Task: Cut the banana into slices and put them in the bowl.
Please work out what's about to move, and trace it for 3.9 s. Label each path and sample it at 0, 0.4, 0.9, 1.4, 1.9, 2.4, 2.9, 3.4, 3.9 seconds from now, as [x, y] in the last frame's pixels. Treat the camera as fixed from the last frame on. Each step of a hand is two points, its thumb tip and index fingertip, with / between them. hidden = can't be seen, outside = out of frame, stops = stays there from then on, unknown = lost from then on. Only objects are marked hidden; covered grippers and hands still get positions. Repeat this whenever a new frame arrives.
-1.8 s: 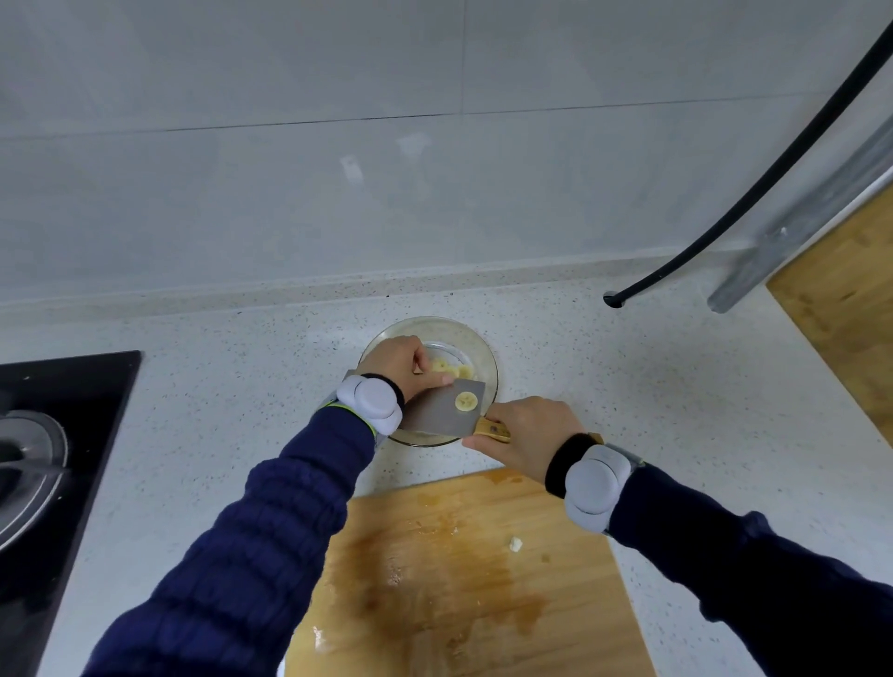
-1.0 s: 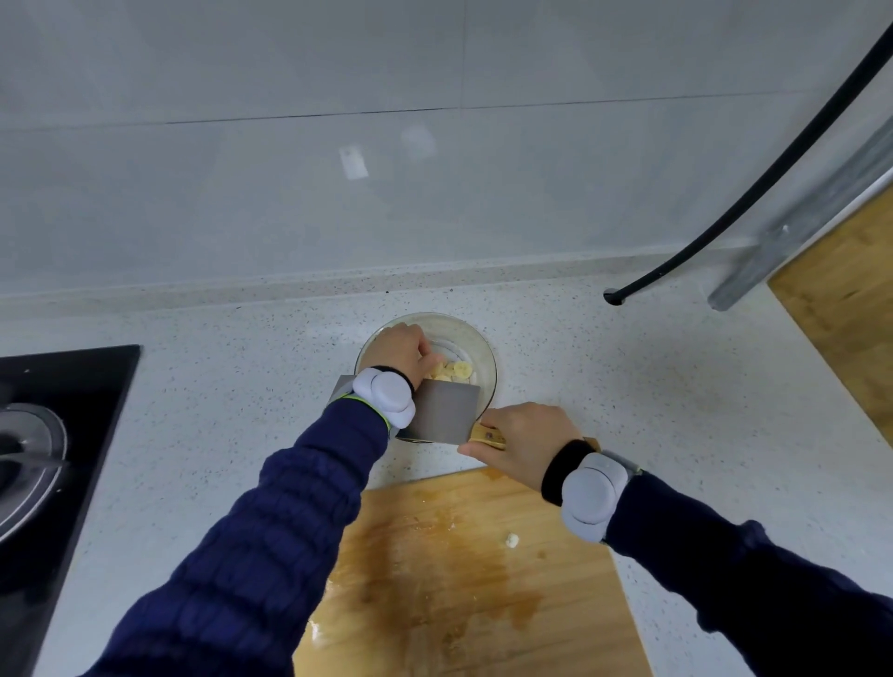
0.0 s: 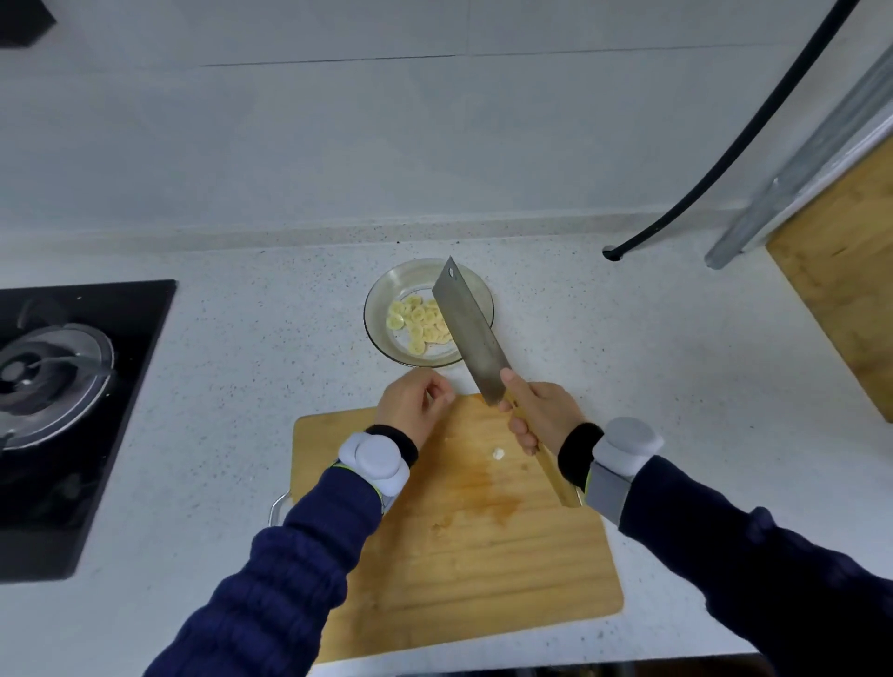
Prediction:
cleaver with wooden handle: [488, 366] [543, 436] [531, 490] [470, 477] [451, 527] [472, 521] [481, 525] stops
small white banana scrap: [498, 454] [498, 454] [498, 454] [498, 454] [498, 454] [498, 454] [455, 477] [410, 501] [413, 499]
left hand: [445, 390]/[447, 393] [466, 444]/[468, 446] [384, 447]/[385, 445] [312, 472]/[313, 465] [298, 474]/[304, 464] [411, 523]/[403, 508] [427, 512]/[429, 506] [401, 493]/[402, 494] [411, 501]/[410, 494]
right hand: [501, 366]/[500, 409] [562, 436]/[564, 483] [541, 498]/[561, 542] [484, 482]/[512, 518] [474, 533]/[519, 557] [481, 512]/[506, 557] [491, 517]/[511, 565] stops

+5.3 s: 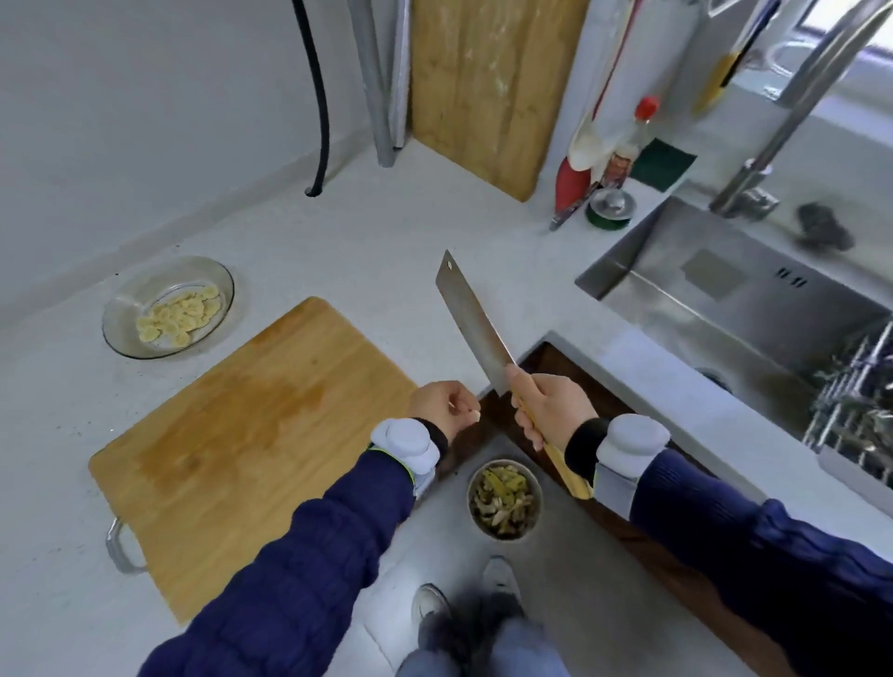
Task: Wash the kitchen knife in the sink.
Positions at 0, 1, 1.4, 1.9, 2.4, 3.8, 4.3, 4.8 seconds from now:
cleaver with wooden handle: [498, 366] [592, 344] [619, 304] [689, 242] [756, 215] [748, 195] [742, 198] [734, 211]
steel faucet handle: [760, 204] [760, 204] [760, 204] [760, 204] [760, 204] hidden hidden [779, 184]
left hand: [468, 418]/[476, 413] [537, 301]/[565, 340] [570, 272]/[583, 302] [640, 228]/[646, 239] [712, 188]/[721, 198] [708, 172]/[720, 176] [704, 174]/[715, 177] [699, 190]/[707, 196]
right hand: [508, 363]/[513, 406] [602, 353]/[611, 393] [625, 330]/[660, 347] [710, 242]/[716, 287] [821, 192]/[800, 234] unknown

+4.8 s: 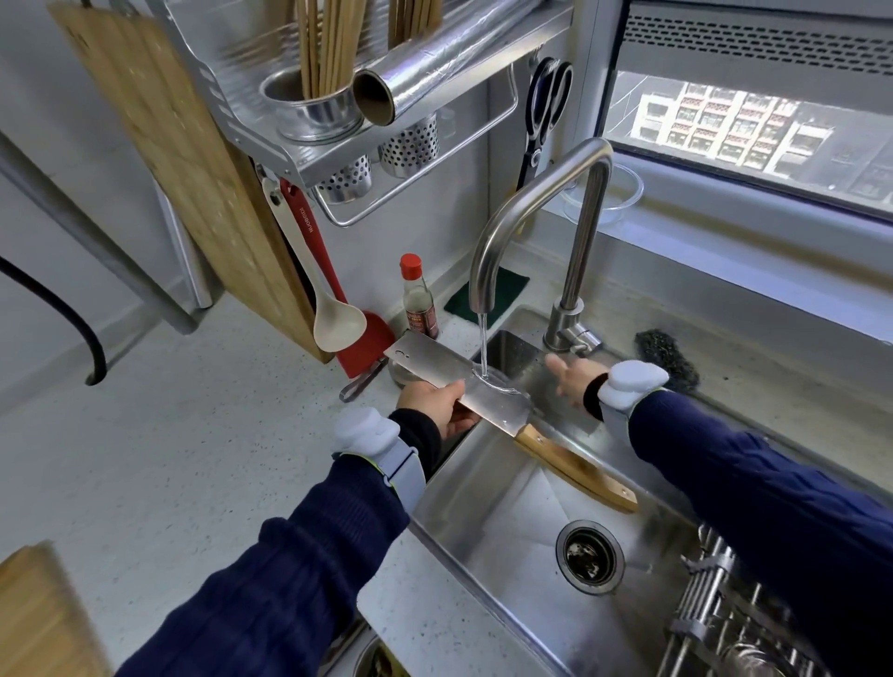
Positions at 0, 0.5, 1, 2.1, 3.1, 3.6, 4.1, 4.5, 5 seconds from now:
cleaver with wooden handle: [504, 410] [544, 398] [551, 403] [544, 413] [548, 420] [561, 415] [559, 428] [526, 431] [527, 425]
left hand: [463, 383]/[465, 397] [490, 375]/[489, 386] [500, 358]/[497, 355] [536, 457]/[542, 378] [533, 455]/[537, 373] [501, 439]/[498, 356] [502, 443]/[508, 382] [508, 348]/[509, 354] [516, 401]/[500, 347]
right hand: [544, 354]/[559, 390] [540, 426]/[582, 437] [546, 435]/[586, 444] [541, 440]/[566, 453] [542, 445]/[579, 459] [558, 442]/[589, 455] [555, 450]/[593, 471] [532, 417]/[540, 469] [541, 406]/[552, 462]

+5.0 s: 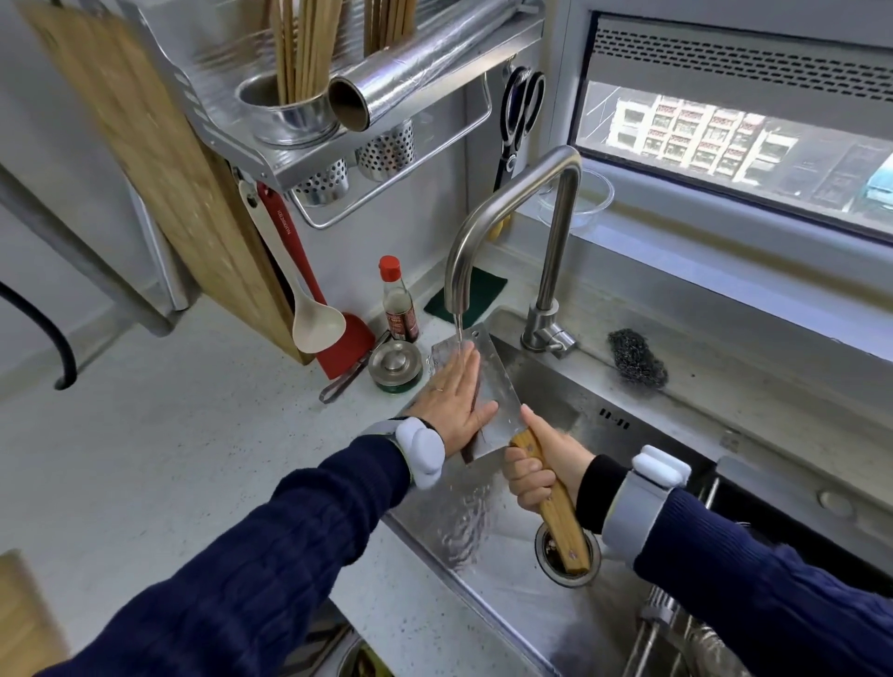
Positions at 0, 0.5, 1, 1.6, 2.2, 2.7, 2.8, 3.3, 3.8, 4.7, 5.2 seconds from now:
cleaver with wooden handle: [502, 422] [517, 412] [521, 406] [513, 417] [518, 435] [516, 432] [515, 431] [504, 420] [502, 418] [494, 417] [491, 421]
left hand: [493, 399]/[477, 347] [504, 423]/[496, 367] [507, 463]/[491, 394] [499, 399]/[491, 347] [457, 379]/[468, 379] [483, 367]/[476, 363] [481, 361]/[475, 355] [465, 362]/[470, 381] [462, 389]/[462, 390] [453, 384]/[457, 380] [450, 388]/[447, 385]
right hand: [516, 403]/[525, 456] [526, 395]/[533, 445] [532, 389]/[535, 436] [522, 396]/[527, 448] [524, 416]/[537, 470] [521, 425]/[534, 471] [521, 426]/[532, 471] [517, 425]/[540, 458] [551, 357]/[547, 391] [547, 353]/[552, 349] [534, 351]/[538, 342]

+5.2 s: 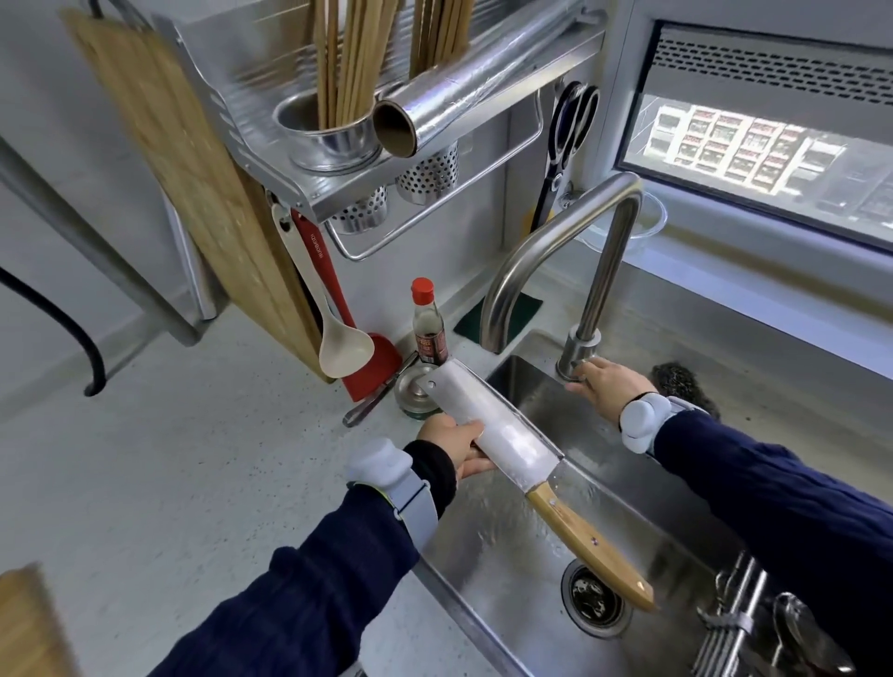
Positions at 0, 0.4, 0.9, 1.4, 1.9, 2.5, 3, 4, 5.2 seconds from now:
cleaver with wooden handle: [526, 465] [532, 476] [574, 507] [570, 539] [584, 521] [591, 544] [594, 548] [585, 536] [351, 493]
curved steel faucet spout: [564, 230] [568, 229] [627, 269] [592, 240] stops
steel faucet handle: [587, 366] [596, 367] [607, 369] stops
left hand: [483, 427]/[479, 421] [488, 438]/[484, 432] [527, 461]/[522, 453] [517, 497]/[521, 499] [502, 506]/[506, 510] [501, 517]/[501, 500] [491, 522]/[508, 527] [479, 513]/[486, 515] [227, 511]/[225, 527]
right hand: [573, 385]/[577, 374] [548, 346]/[506, 290] [629, 381]/[591, 343] [569, 555]/[623, 593] [583, 528]/[609, 569] [595, 539]/[621, 583] [598, 543]/[624, 588] [591, 539]/[618, 584] [399, 531]/[399, 507]

